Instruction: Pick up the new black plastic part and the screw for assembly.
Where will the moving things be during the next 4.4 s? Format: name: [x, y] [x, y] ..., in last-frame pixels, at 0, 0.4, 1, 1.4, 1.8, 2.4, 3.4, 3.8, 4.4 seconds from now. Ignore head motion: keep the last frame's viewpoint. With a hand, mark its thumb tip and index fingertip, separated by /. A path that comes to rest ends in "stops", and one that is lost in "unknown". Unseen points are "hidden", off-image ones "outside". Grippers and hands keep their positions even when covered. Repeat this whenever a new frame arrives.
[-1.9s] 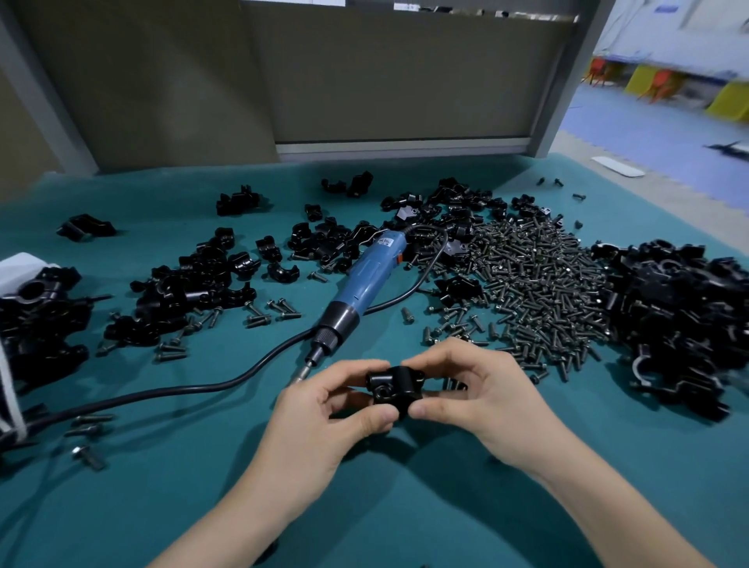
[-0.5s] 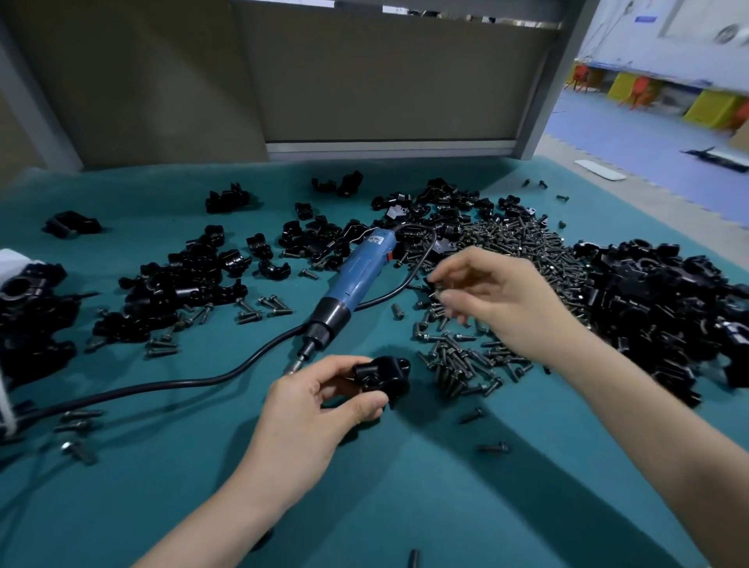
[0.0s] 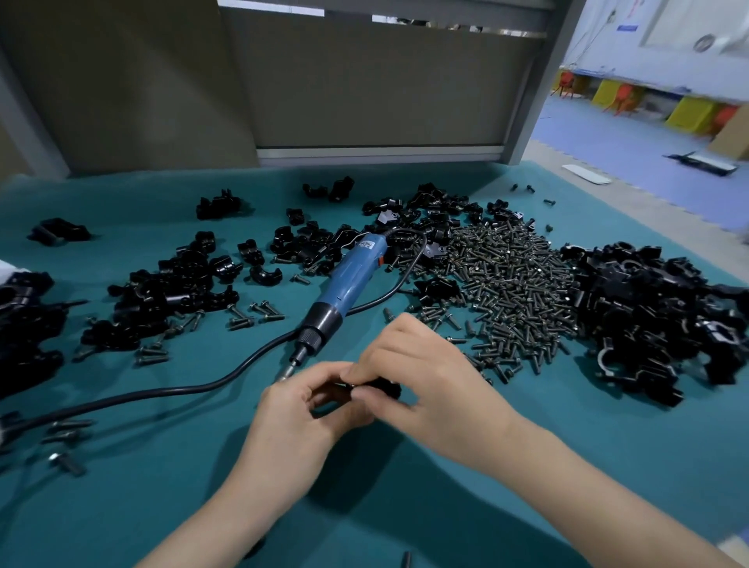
black plastic clamp: [377, 388] [378, 385] [372, 382] [371, 382] [374, 385] [377, 387] [354, 344] [206, 339] [211, 346]
blue electric screwdriver: [343, 290] [343, 290] [343, 290] [343, 290] [343, 290] [343, 290] [343, 290] [343, 290] [354, 269]
metal hex screw: [343, 385] [347, 383] [353, 380] [353, 382] [354, 385] [361, 386] [333, 326] [183, 316] hidden
metal hex screw: hidden hidden [483, 396] [477, 402] [404, 355] [391, 367] [379, 329] [240, 321] hidden
left hand: [379, 409]/[379, 374] [376, 412]/[381, 369] [374, 404]/[379, 365] [374, 405]/[377, 362] [376, 411]/[385, 371] [378, 410]/[384, 360] [363, 355]/[353, 327] [223, 318]/[259, 326] [220, 322]/[239, 333]
right hand: [355, 385]/[354, 376] [361, 384]/[361, 379] [494, 386]/[485, 381] [483, 408]/[483, 405] [411, 348]/[402, 351] [398, 362]/[395, 362] [368, 316]/[348, 333] [283, 278]/[289, 312] [333, 246]/[350, 252]

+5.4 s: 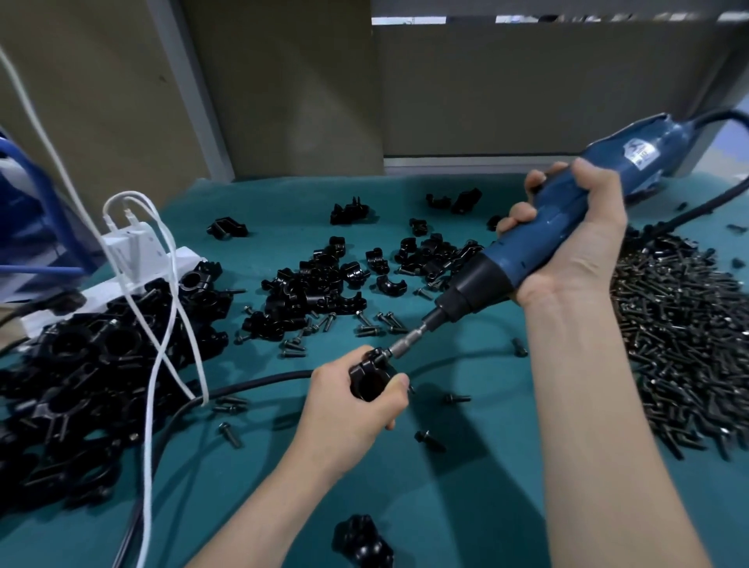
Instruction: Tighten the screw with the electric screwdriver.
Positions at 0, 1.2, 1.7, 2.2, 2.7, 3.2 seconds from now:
blue electric screwdriver: [556, 220] [547, 218] [545, 203] [539, 208] [535, 209] [532, 212]
left hand: [404, 378]/[385, 390] [400, 379]/[393, 397] [391, 364]/[383, 390] stops
right hand: [560, 164]/[555, 176] [547, 165]/[543, 173] [545, 152]/[536, 156] [536, 158]/[530, 162] [533, 156]/[525, 158] [530, 161]/[523, 163]

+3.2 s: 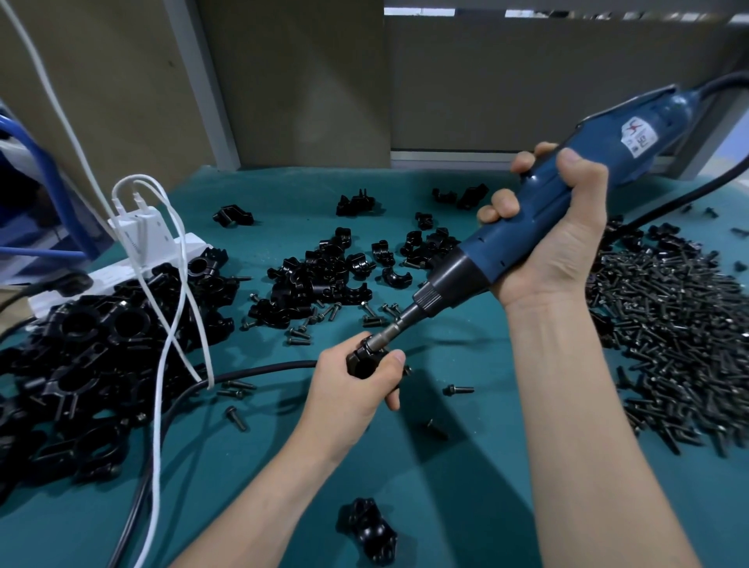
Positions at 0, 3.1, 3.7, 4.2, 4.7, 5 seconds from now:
black plastic clamp: [365, 360] hidden [375, 385] [374, 383] [388, 392] [389, 400]
blue electric screwdriver: [544, 206] hidden [559, 196] [559, 192] [570, 189] [570, 197]

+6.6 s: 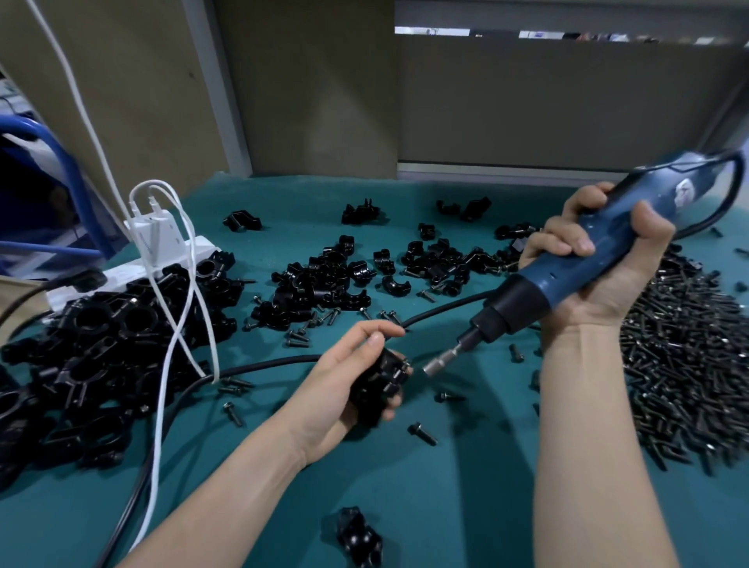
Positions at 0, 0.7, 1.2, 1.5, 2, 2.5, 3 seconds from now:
black plastic clamp: [378, 383] [369, 377] [371, 381] [370, 385] [378, 390] [377, 383] [392, 377]
blue electric screwdriver: [579, 255] [541, 248] [538, 252] [538, 257] [535, 251] [545, 245] [570, 248]
left hand: [386, 339]/[405, 342] [366, 324]/[390, 367] [385, 341]/[389, 361] [384, 337]/[394, 365] [389, 343]/[396, 379] [384, 339]/[398, 357] [388, 330]/[399, 392]
right hand: [637, 209]/[597, 190] [561, 196]/[543, 198] [557, 202]/[539, 203] [556, 207]/[537, 207] [553, 202]/[531, 203] [559, 197]/[539, 199] [593, 203]/[573, 203]

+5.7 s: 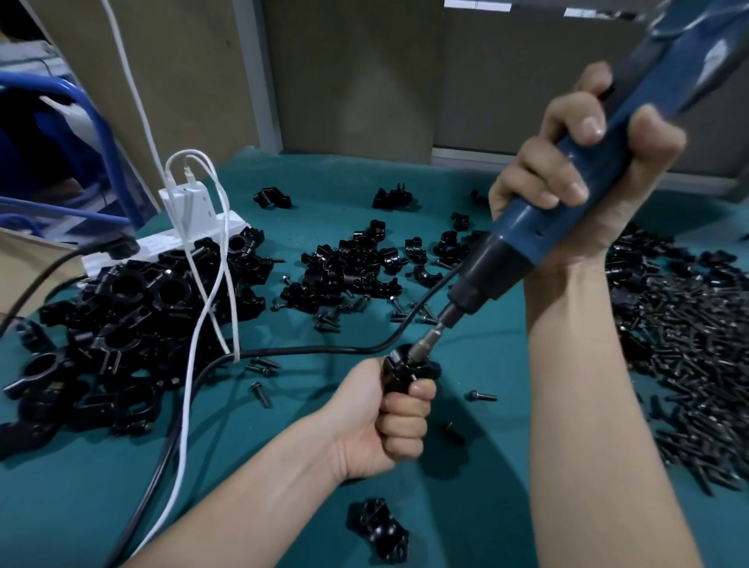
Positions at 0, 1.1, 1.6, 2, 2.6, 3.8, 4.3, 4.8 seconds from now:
black plastic clamp: hidden [411, 372] [416, 330] [414, 360] [427, 353] [409, 361] [428, 388] [434, 406]
blue electric screwdriver: hidden [648, 237] [644, 241] [650, 229] [653, 231] [611, 219] [618, 221] [631, 234]

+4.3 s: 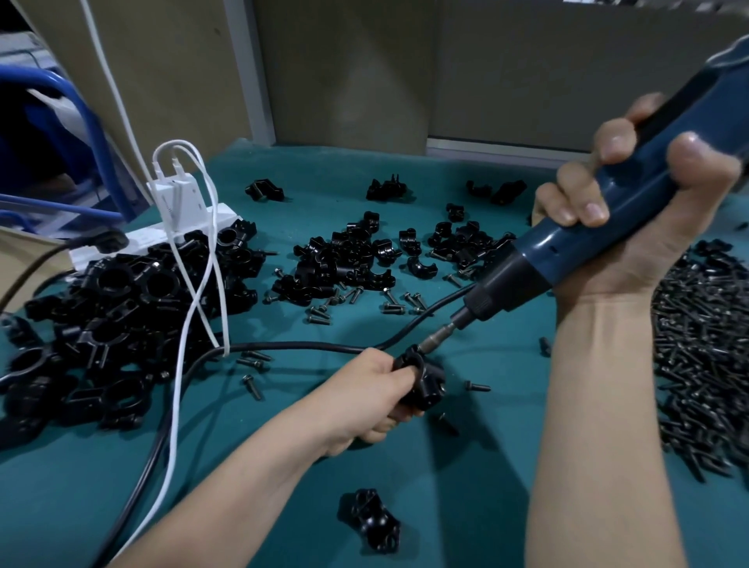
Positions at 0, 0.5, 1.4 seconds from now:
black plastic clamp: [420, 379] [426, 397] [416, 374]
blue electric screwdriver: [609, 205] [622, 219] [595, 212]
left hand: [426, 378]/[408, 406] [425, 394]/[416, 428] [419, 368]/[415, 398]
right hand: [662, 134]/[611, 108] [685, 138]/[627, 112] [644, 152]/[600, 132]

